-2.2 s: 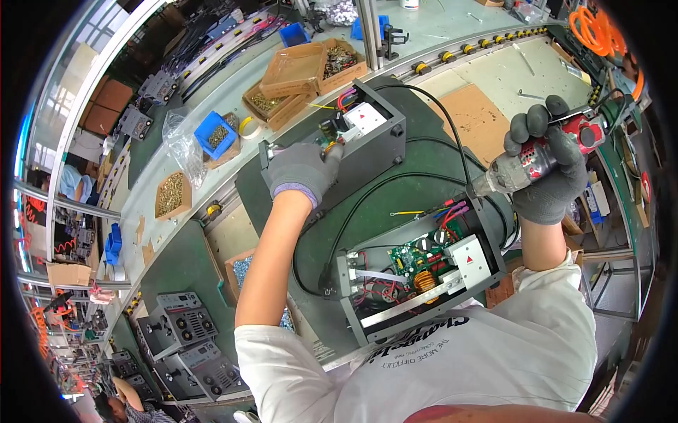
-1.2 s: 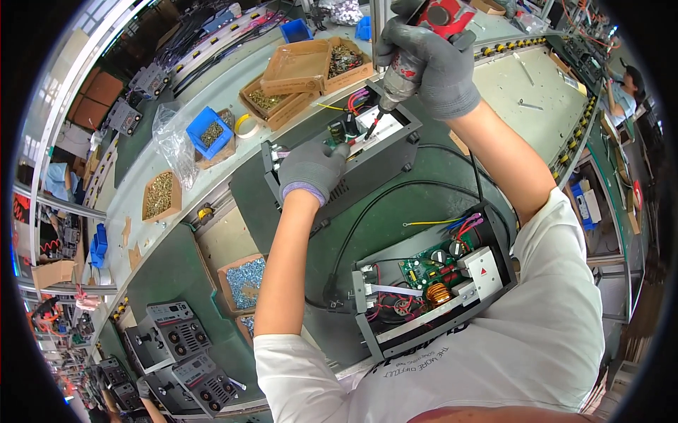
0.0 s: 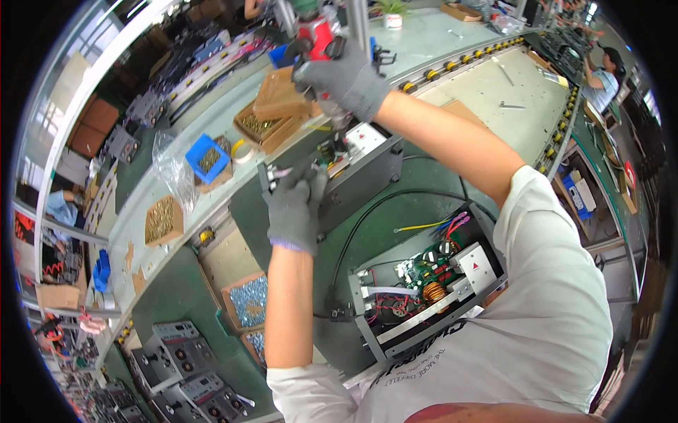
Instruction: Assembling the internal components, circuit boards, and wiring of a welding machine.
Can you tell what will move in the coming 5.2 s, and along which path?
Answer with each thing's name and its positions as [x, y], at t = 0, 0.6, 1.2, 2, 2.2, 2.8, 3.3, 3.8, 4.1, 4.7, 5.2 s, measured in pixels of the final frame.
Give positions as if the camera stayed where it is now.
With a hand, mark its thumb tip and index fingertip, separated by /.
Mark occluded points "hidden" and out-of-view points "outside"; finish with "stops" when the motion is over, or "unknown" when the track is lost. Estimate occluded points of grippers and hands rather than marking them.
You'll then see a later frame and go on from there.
red and grey pneumatic screwdriver: [326, 74] [393, 90] [406, 101] [374, 73] [370, 77] [333, 72] [335, 68] [419, 118] [414, 266] [455, 301] [467, 271]
open grey welder with metal brace: [426, 283] [426, 283] [426, 283] [426, 283] [426, 283] [426, 283] [426, 283] [426, 283] [426, 283] [426, 283] [420, 299]
left hand: [303, 183]/[301, 161] [305, 205]/[320, 199] [324, 209]/[336, 208] [310, 219]/[327, 218] [308, 219]/[327, 225] [302, 226]/[324, 231] [262, 274]/[255, 262] [248, 279]/[234, 271] [419, 301]/[380, 244] [429, 335]/[414, 303] [418, 354]/[346, 311]
right hand: [295, 75]/[297, 62] [377, 48]/[349, 48] [388, 61]/[360, 70] [353, 51]/[348, 46] [346, 60]/[341, 48] [302, 74]/[309, 69] [300, 65]/[307, 60] [413, 82]/[382, 66] [422, 262]/[389, 233] [479, 316]/[452, 290] [496, 277]/[469, 252]

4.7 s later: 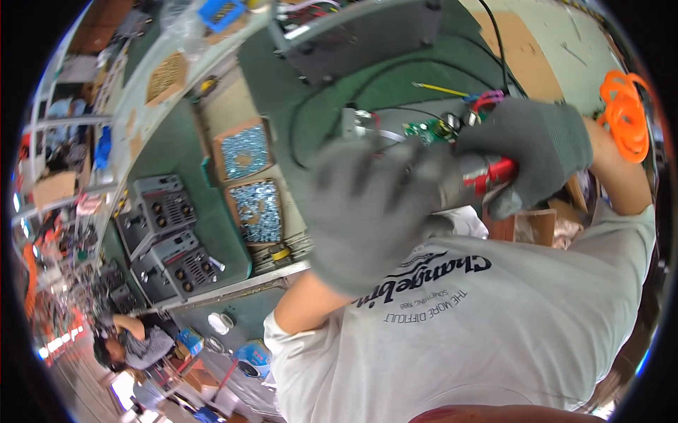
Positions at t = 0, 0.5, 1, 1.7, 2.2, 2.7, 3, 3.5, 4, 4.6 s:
red and grey pneumatic screwdriver: [477, 180] [496, 162] [490, 178] [484, 174] [521, 133] [486, 70] [447, 32] [428, 43] [421, 43] [426, 28]
open grey welder with metal brace: [355, 32] [355, 32] [355, 32] [355, 32] [358, 16] [382, 22] [386, 15] outside outside outside
open grey welder with metal brace: [429, 143] [429, 164] [422, 160] [425, 159] [442, 158] stops
left hand: [433, 212]/[427, 153] [410, 239]/[340, 156] [406, 236]/[331, 161] [404, 238]/[338, 156] [278, 27]/[259, 33] [299, 53]/[282, 39] [316, 61]/[285, 43] [317, 67]/[290, 55] [313, 65]/[282, 57] [311, 68]/[287, 39]
right hand: [501, 213]/[477, 166] [528, 184]/[504, 141] [528, 187]/[495, 140] [509, 188]/[487, 148] [541, 164]/[527, 116] [516, 95]/[491, 50] [472, 39]/[444, 12] [465, 47]/[421, 25] [452, 45]/[414, 31] [457, 32]/[417, 7]

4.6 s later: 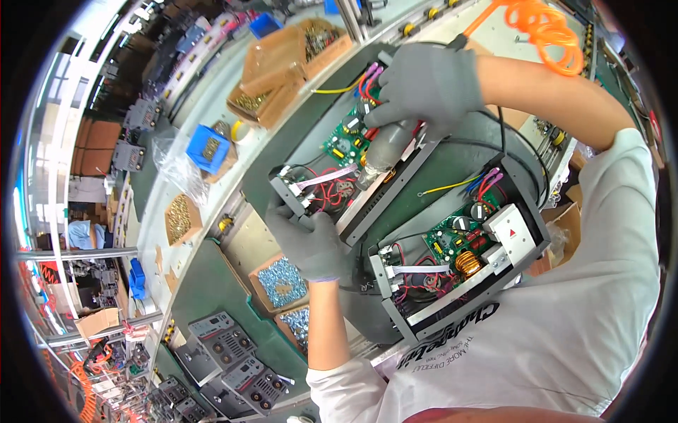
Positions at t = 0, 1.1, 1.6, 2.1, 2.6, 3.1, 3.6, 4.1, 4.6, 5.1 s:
red and grey pneumatic screwdriver: [397, 137] [608, 176] [609, 213] [571, 237] [562, 182] [550, 191] [554, 199] [571, 202] hidden hidden
open grey welder with metal brace: [355, 153] [407, 99] [544, 2] stops
open grey welder with metal brace: [458, 254] [520, 204] [599, 53] stops
grey welder chassis with loose wires: [215, 346] [215, 346] [215, 346] [215, 346] [215, 346] [250, 315] [321, 223] [364, 179] stops
grey MIG 200 welder chassis: [252, 386] [252, 386] [252, 386] [265, 380] [279, 374] [295, 365] [379, 300] [437, 276] [422, 269] [433, 271]
green conveyor pallet: [397, 206] [478, 180] [605, 83] stops
green conveyor pallet: [225, 333] [225, 333] [225, 333] [229, 329] [229, 319] [273, 306] [356, 240] [373, 206] stops
left hand: [313, 217]/[280, 194] [392, 269]/[369, 269] [461, 233]/[446, 204] [284, 325]/[260, 330] [284, 339]/[264, 344] [372, 287]/[338, 293] [486, 277]/[488, 249] [487, 327]/[501, 312] [471, 278]/[463, 260] [483, 306]/[479, 298]
right hand: [426, 125]/[381, 118] [603, 181]/[597, 171] [606, 209]/[602, 209] [572, 253]/[575, 241] [571, 202]/[574, 198] [559, 206]/[558, 194] [566, 212]/[567, 200] [577, 202]/[587, 197] [550, 204]/[549, 195] [506, 226]/[497, 208]

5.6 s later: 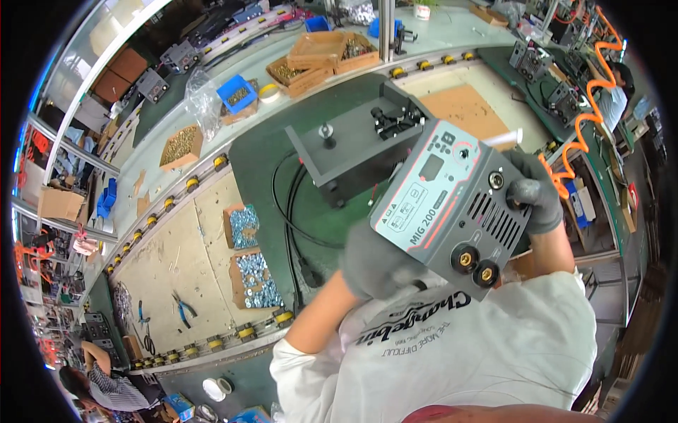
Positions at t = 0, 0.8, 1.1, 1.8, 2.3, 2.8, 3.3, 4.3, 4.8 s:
grey welder chassis with loose wires: [355, 137] [360, 74] [332, 107] [317, 122] [330, 119] [320, 125] stops
grey MIG 200 welder chassis: [450, 206] [464, 182] [434, 179] [429, 169] [406, 175] [385, 176] [402, 188] [408, 213] [413, 215]
bunch of coloured wires with terminals: hidden hidden hidden hidden hidden [394, 123] [394, 123] [420, 161] [424, 167]
left hand: [420, 260]/[428, 241] [336, 78]/[326, 68] [284, 130]/[290, 114] [317, 144]/[291, 115] [319, 130]/[304, 113] [318, 155]/[306, 139] [330, 180]/[329, 158] [398, 163]/[405, 153] [407, 179]/[415, 161]
right hand: [516, 185]/[484, 165] [508, 181]/[483, 159] [476, 168]/[463, 146] [473, 147]/[464, 141] [398, 188]/[392, 170] [421, 112]/[417, 102] [455, 150]/[442, 132] [437, 170]/[436, 166] [443, 180]/[435, 174]

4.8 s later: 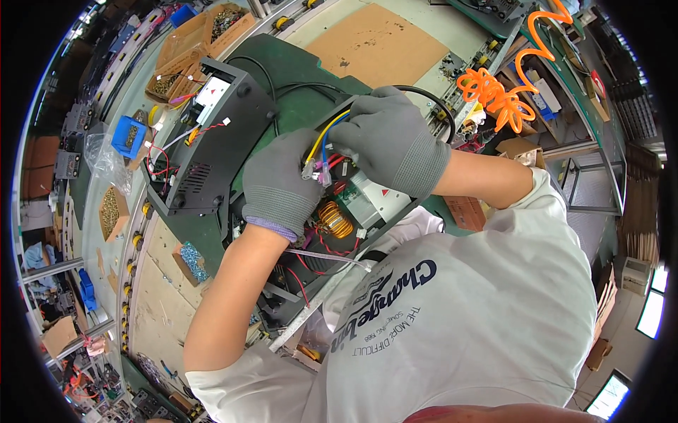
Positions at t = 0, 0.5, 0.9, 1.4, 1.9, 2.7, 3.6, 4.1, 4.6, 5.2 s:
grey MIG 200 welder chassis: [334, 206] [336, 207] [326, 208] [322, 213] [321, 211] [313, 203] [292, 185] stops
bunch of coloured wires with terminals: [321, 150] [338, 155] [339, 161] [339, 163] [328, 157] [293, 131] [277, 97] [270, 112] [280, 116] [277, 120]
left hand: [312, 164]/[314, 138] [291, 173]/[272, 154] [303, 179]/[283, 167] [304, 181]/[285, 169] [299, 191]/[282, 169] [269, 170]/[257, 156] [282, 109]/[284, 100] [276, 108]/[275, 100] [282, 107]/[283, 98] [286, 123]/[294, 103]
right hand: [358, 147]/[345, 144] [362, 145]/[357, 134] [370, 147]/[370, 140] [369, 152]/[365, 142] [364, 144]/[357, 134] [309, 102]/[306, 98] [290, 76]/[291, 68] [312, 141]/[302, 135] [318, 141]/[303, 139] [311, 150]/[290, 150]

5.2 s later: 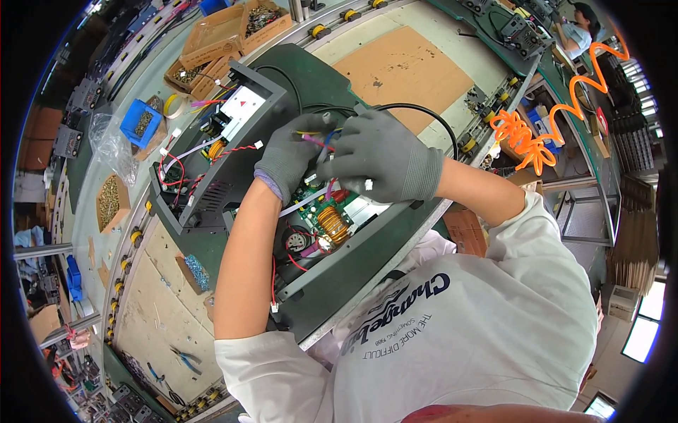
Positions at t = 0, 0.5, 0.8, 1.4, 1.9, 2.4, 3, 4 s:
bunch of coloured wires with terminals: [321, 141] [321, 137] [323, 141] [324, 124] [331, 131] [347, 130] [348, 129] [357, 127]
left hand: [321, 142]/[331, 122] [327, 132]/[330, 126] [328, 136]/[331, 129] [329, 102]/[330, 94] [336, 115]/[334, 107] [343, 131]/[338, 128] [346, 130]/[338, 122] [350, 126]/[342, 121]
right hand: [352, 177]/[331, 174] [345, 144]/[341, 126] [338, 137]/[338, 123] [367, 134]/[363, 128] [355, 164]/[355, 146] [391, 137]/[380, 127] [384, 146]/[382, 136] [381, 145]/[381, 138]

